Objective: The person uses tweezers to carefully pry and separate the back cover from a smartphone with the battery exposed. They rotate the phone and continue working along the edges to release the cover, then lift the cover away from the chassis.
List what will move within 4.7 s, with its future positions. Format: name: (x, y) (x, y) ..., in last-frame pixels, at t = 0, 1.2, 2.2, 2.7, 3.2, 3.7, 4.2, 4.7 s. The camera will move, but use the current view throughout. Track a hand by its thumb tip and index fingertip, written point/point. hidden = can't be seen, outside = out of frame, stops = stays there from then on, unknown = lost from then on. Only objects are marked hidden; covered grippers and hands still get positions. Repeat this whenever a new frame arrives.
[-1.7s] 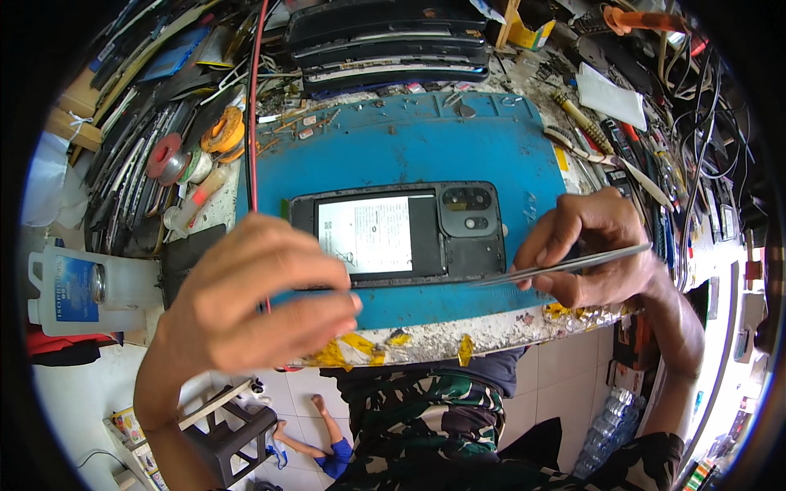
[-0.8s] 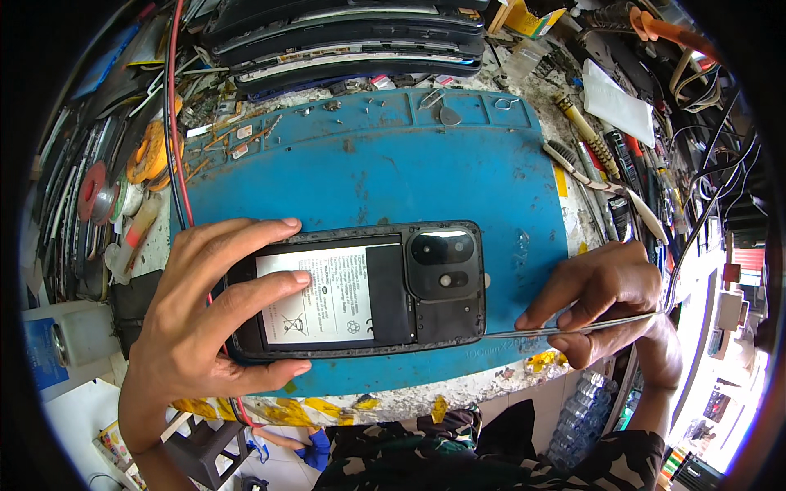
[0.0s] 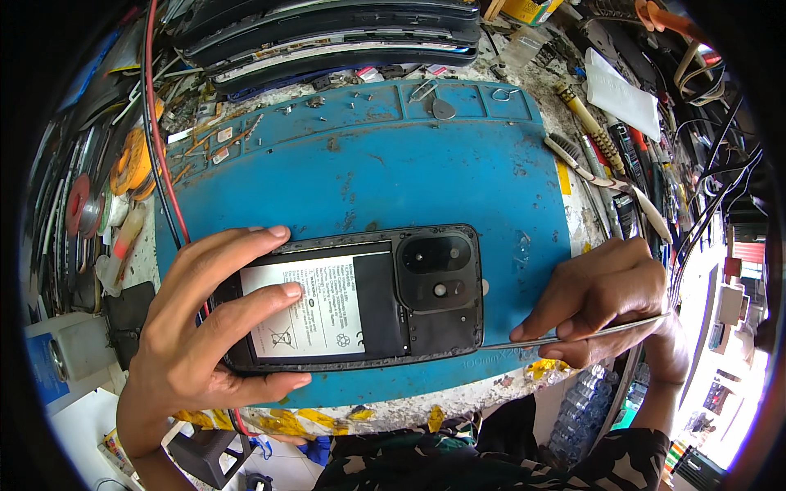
metal tweezers: (575, 336) (563, 348) (558, 352) (559, 348) (554, 351) stops
left hand: (306, 369)/(290, 290) (302, 371)/(284, 283) (298, 367)/(279, 280) (300, 370)/(277, 279) stops
right hand: (544, 356)/(573, 342) (530, 372)/(580, 349) (519, 372)/(562, 355) (517, 366)/(560, 354) (515, 361)/(553, 359) (516, 363)/(557, 357) (516, 363)/(550, 355) (511, 367)/(538, 352)

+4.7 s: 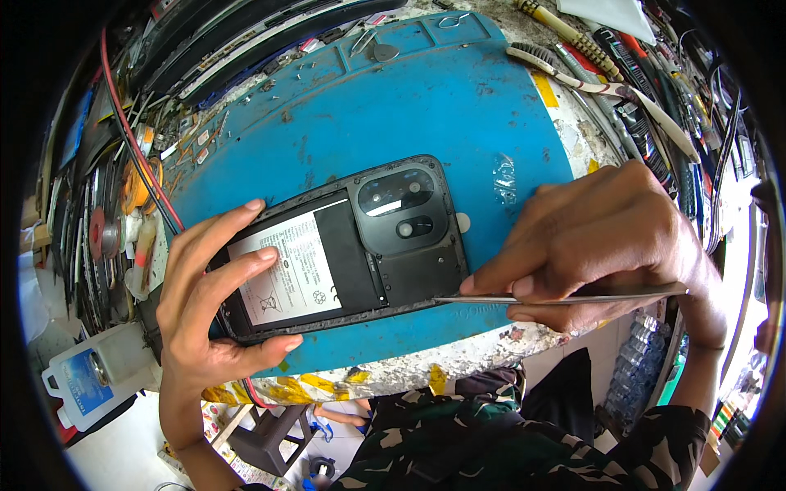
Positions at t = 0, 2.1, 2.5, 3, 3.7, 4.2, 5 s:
metal tweezers: (562, 298) (593, 243) (592, 237) (593, 237) (581, 260) (573, 276) (557, 286)
left hand: (302, 333)/(263, 250) (408, 297)/(406, 286) (402, 301)/(402, 280) (391, 295)/(398, 289) (400, 398)/(355, 386) (390, 331)/(349, 312) (409, 319)/(401, 295)
right hand: (515, 318)/(549, 299) (542, 264)/(566, 241) (543, 255)/(573, 228) (540, 264)/(564, 236) (529, 287)/(554, 270) (529, 295)/(568, 283) (526, 302)/(571, 290)

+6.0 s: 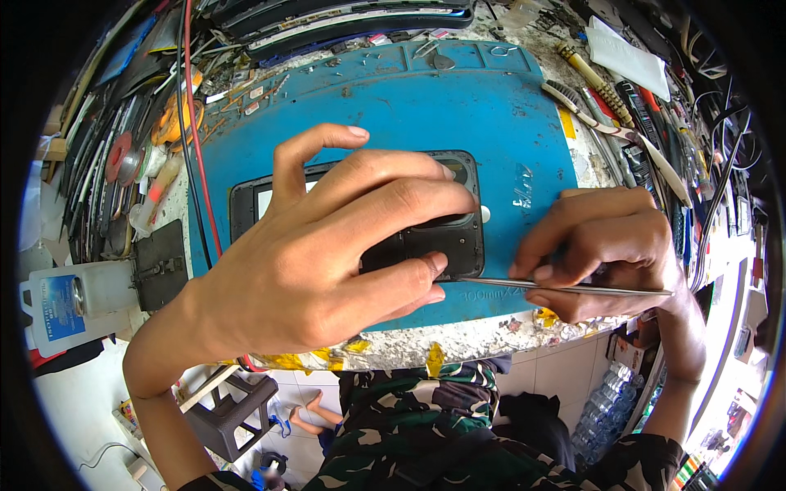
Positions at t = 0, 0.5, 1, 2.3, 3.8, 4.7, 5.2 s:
metal tweezers: (562, 287) (577, 283) (573, 283) (583, 270) (572, 289) (568, 288) (578, 257)
left hand: (416, 300)/(418, 274) (414, 300)/(417, 275) (414, 298)/(416, 272) (430, 289)/(442, 283) (328, 313)/(320, 209) (329, 310)/(324, 210) (346, 286)/(336, 183)
right hand: (527, 298)/(566, 288) (535, 299)/(569, 284) (531, 298)/(570, 285) (544, 298)/(564, 271) (538, 307)/(560, 292) (536, 300)/(562, 290) (542, 276)/(556, 260)

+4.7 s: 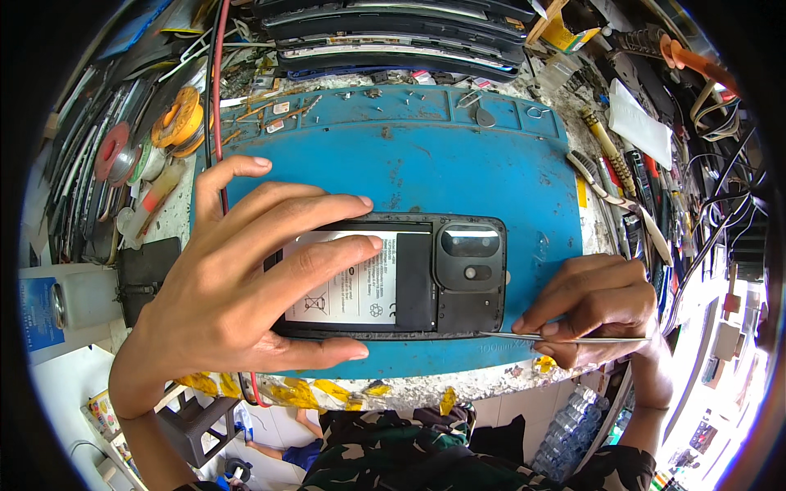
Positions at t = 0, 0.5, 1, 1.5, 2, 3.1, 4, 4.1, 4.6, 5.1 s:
black smartphone with exposed battery: (383, 276) (389, 261) (380, 261) (380, 261) (380, 261) (387, 262) stops
metal tweezers: (565, 340) (577, 314) (538, 395) (553, 357) (576, 276) (574, 317) (568, 328) stops
left hand: (340, 348)/(349, 253) (361, 327)/(371, 232) (405, 380)/(400, 365) (366, 394)/(367, 372) (360, 386)/(349, 374) (350, 331)/(360, 239) (348, 323)/(364, 242) (347, 330)/(362, 243) (348, 331)/(364, 244) (349, 325)/(376, 193)
right hand: (537, 348)/(561, 342) (543, 328)/(558, 316) (481, 404)/(498, 395) (513, 370)/(552, 359) (558, 313)/(573, 267) (544, 328)/(558, 317) (537, 328)/(556, 326) (535, 328)/(557, 328) (531, 335)/(560, 334) (533, 335)/(558, 329)

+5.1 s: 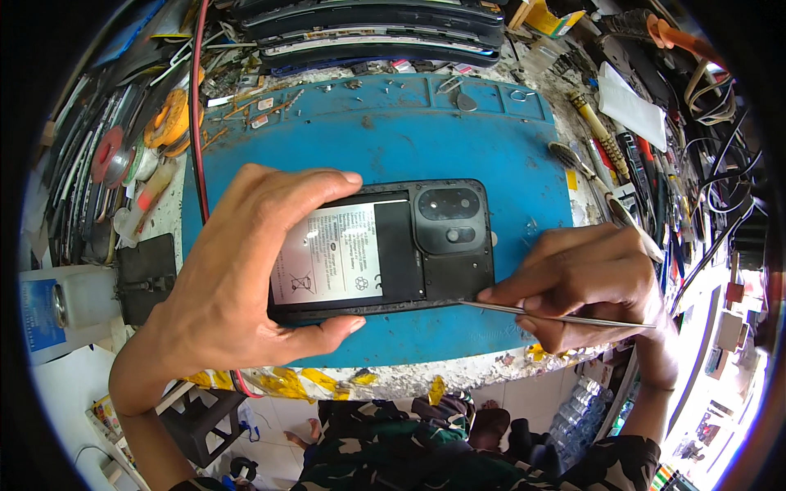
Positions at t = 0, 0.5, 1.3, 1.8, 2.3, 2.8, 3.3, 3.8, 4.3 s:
metal tweezers: (558, 317) (560, 317) (558, 315) (560, 315) (557, 319) (557, 320) (559, 318) (561, 315) (555, 299)
right hand: (524, 323)/(550, 316) (517, 326)/(549, 321) (519, 318)/(548, 318) (518, 320)/(545, 318) (511, 329)/(540, 324) (507, 329)/(539, 325) (513, 319)/(541, 321) (519, 316)/(551, 318) (514, 319)/(536, 306)

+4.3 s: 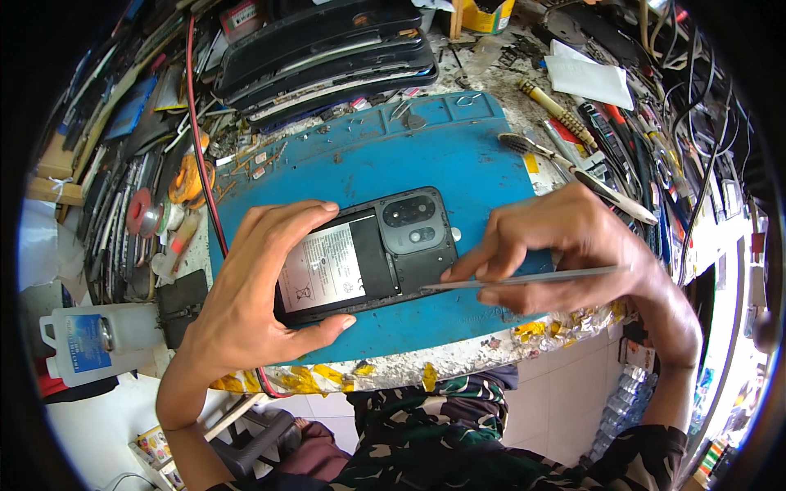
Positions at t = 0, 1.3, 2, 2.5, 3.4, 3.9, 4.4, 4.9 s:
metal tweezers: (528, 279) (528, 246) (528, 284) (528, 285) (525, 280) (529, 281) (527, 284) (512, 291)
left hand: (342, 319)/(334, 211) (362, 381)/(326, 339) (328, 321)/(323, 222) (330, 318)/(324, 218) (319, 316)/(317, 215) (319, 316)/(318, 216) (321, 313)/(321, 215) (328, 318)/(320, 221)
right hand: (490, 303)/(510, 288) (481, 282)/(476, 252) (492, 302)/(510, 290) (491, 302)/(514, 291) (489, 296)/(511, 287) (491, 296)/(507, 287) (489, 299)/(509, 293) (480, 302)/(503, 294)

